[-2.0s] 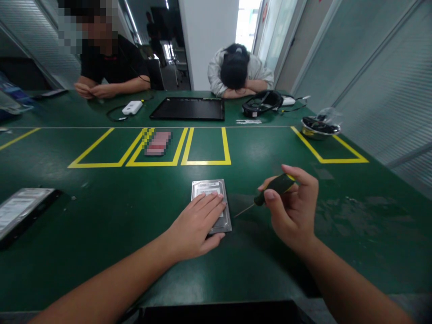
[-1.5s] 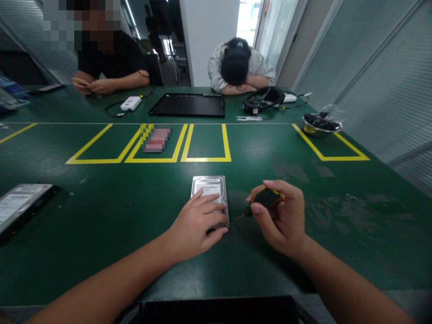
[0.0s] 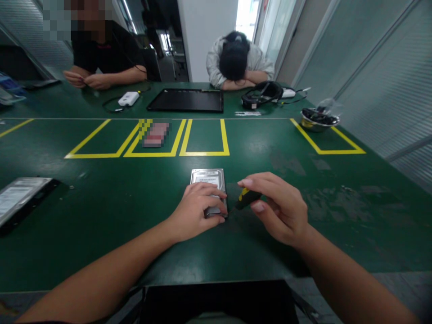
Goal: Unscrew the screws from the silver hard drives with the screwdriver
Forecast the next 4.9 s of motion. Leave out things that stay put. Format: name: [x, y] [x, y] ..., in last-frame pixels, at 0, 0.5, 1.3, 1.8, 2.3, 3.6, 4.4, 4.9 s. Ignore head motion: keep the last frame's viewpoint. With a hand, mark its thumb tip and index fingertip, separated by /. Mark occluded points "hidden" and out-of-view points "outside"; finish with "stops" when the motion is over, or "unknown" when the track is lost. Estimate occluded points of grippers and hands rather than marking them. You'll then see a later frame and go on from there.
right hand: [252, 205]/[242, 186] [244, 200]/[249, 183] [247, 212]/[250, 201] [246, 205]/[245, 194] [247, 204]/[240, 189] [251, 198]/[242, 178] [251, 208]/[238, 186] [247, 212]/[239, 193]

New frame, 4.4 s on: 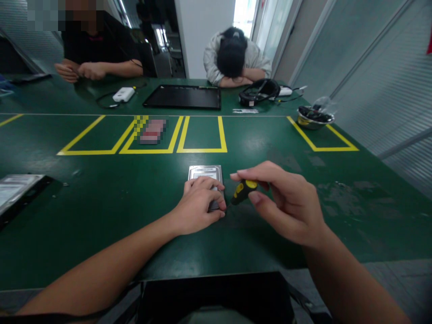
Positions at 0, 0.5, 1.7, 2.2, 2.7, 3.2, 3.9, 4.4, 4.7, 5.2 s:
black and yellow screwdriver: [242, 191] [241, 195] [256, 166] [246, 162] [243, 162] [234, 162] [233, 159] [232, 155] [238, 155] [254, 150]
left hand: [223, 213]/[222, 209] [224, 212]/[222, 208] [216, 197]/[215, 200] [213, 194]/[216, 194] [217, 195]/[217, 196] [216, 193]/[217, 194] [218, 187]/[219, 187] [222, 184]/[220, 186] [222, 184]/[220, 184] [223, 182]/[222, 183]
right hand: [247, 200]/[235, 178] [244, 204]/[236, 184] [263, 165]/[268, 141] [253, 162]/[255, 142] [249, 162]/[248, 143] [236, 162]/[229, 148] [239, 161]/[226, 143] [234, 160]/[225, 141] [240, 154]/[235, 135] [261, 148]/[263, 126]

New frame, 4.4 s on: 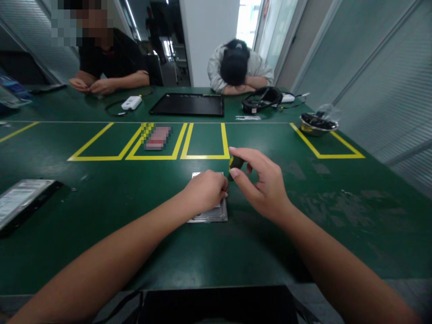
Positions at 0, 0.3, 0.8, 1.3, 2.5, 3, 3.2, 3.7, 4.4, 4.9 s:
black and yellow screwdriver: [235, 166] [241, 165] [256, 161] [263, 160] [274, 158] [274, 159] [271, 159] [266, 163] [259, 166] [269, 169]
left hand: [225, 192]/[222, 194] [224, 192]/[222, 192] [226, 190]/[225, 191] [226, 192]/[226, 193] [232, 194]/[227, 194] [226, 175]/[224, 184] [204, 175]/[200, 177] [181, 187]/[181, 183] [176, 172]/[174, 184] [188, 172]/[190, 170]
right hand: [236, 171]/[227, 152] [243, 165]/[238, 146] [263, 159]/[265, 138] [268, 159]/[273, 138] [284, 154]/[292, 134] [283, 155]/[291, 135] [280, 156]/[288, 136] [273, 160]/[279, 140] [265, 165]/[270, 146] [261, 171]/[254, 152]

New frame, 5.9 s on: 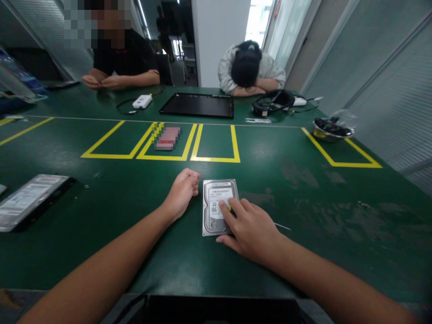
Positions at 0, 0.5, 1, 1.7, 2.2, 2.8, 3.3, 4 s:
black and yellow screwdriver: [251, 216] [252, 220] [251, 220] [250, 220] [248, 207] hidden hidden hidden
tiny screw: hidden hidden [199, 197] [209, 199] [218, 201] [224, 207] [227, 203] [225, 208]
left hand: [200, 178]/[198, 178] [203, 174]/[201, 181] [199, 184]/[198, 189] [199, 198]/[200, 199] [218, 202]/[215, 206] [224, 204]/[219, 208] [227, 201]/[225, 205] [226, 206]/[225, 208]
right hand: [220, 240]/[221, 203] [220, 243]/[221, 206] [220, 242]/[221, 205] [219, 243]/[220, 205] [230, 210]/[228, 209] [231, 210]/[224, 210] [231, 206]/[229, 208] [231, 211]/[227, 211]

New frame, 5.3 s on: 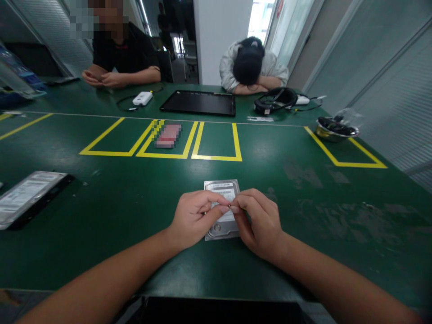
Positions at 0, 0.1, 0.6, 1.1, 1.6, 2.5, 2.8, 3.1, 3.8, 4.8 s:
black and yellow screwdriver: [247, 215] [247, 215] [245, 204] [253, 212] [253, 217] [259, 222] stops
tiny screw: [229, 206] [229, 206] [213, 187] [206, 181] hidden hidden hidden hidden hidden hidden
left hand: [225, 206]/[226, 205] [224, 207]/[226, 206] [211, 188]/[211, 188] [205, 180]/[204, 182] [211, 176]/[209, 177] [202, 182]/[202, 182] [203, 182]/[204, 182] [203, 182]/[205, 182] [207, 183]/[205, 183] [207, 183]/[207, 183]
right hand: [235, 209]/[232, 209] [235, 210]/[231, 210] [222, 230]/[219, 204] [216, 247]/[216, 204] [210, 248]/[216, 204] [215, 244]/[220, 206] stops

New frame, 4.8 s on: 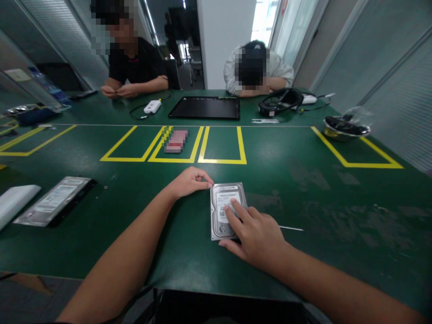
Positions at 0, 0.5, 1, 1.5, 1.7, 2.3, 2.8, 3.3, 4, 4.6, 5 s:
black and yellow screwdriver: [263, 222] [263, 223] [265, 226] [265, 224] [265, 224] [263, 218] [262, 196] [263, 163] [234, 160] stops
right hand: [223, 242]/[226, 207] [224, 243]/[226, 209] [224, 242]/[227, 209] [226, 243]/[229, 210] [227, 243]/[229, 211] [226, 248]/[231, 211] [257, 197]/[251, 183] [259, 162]/[260, 156] [228, 156]/[229, 156] stops

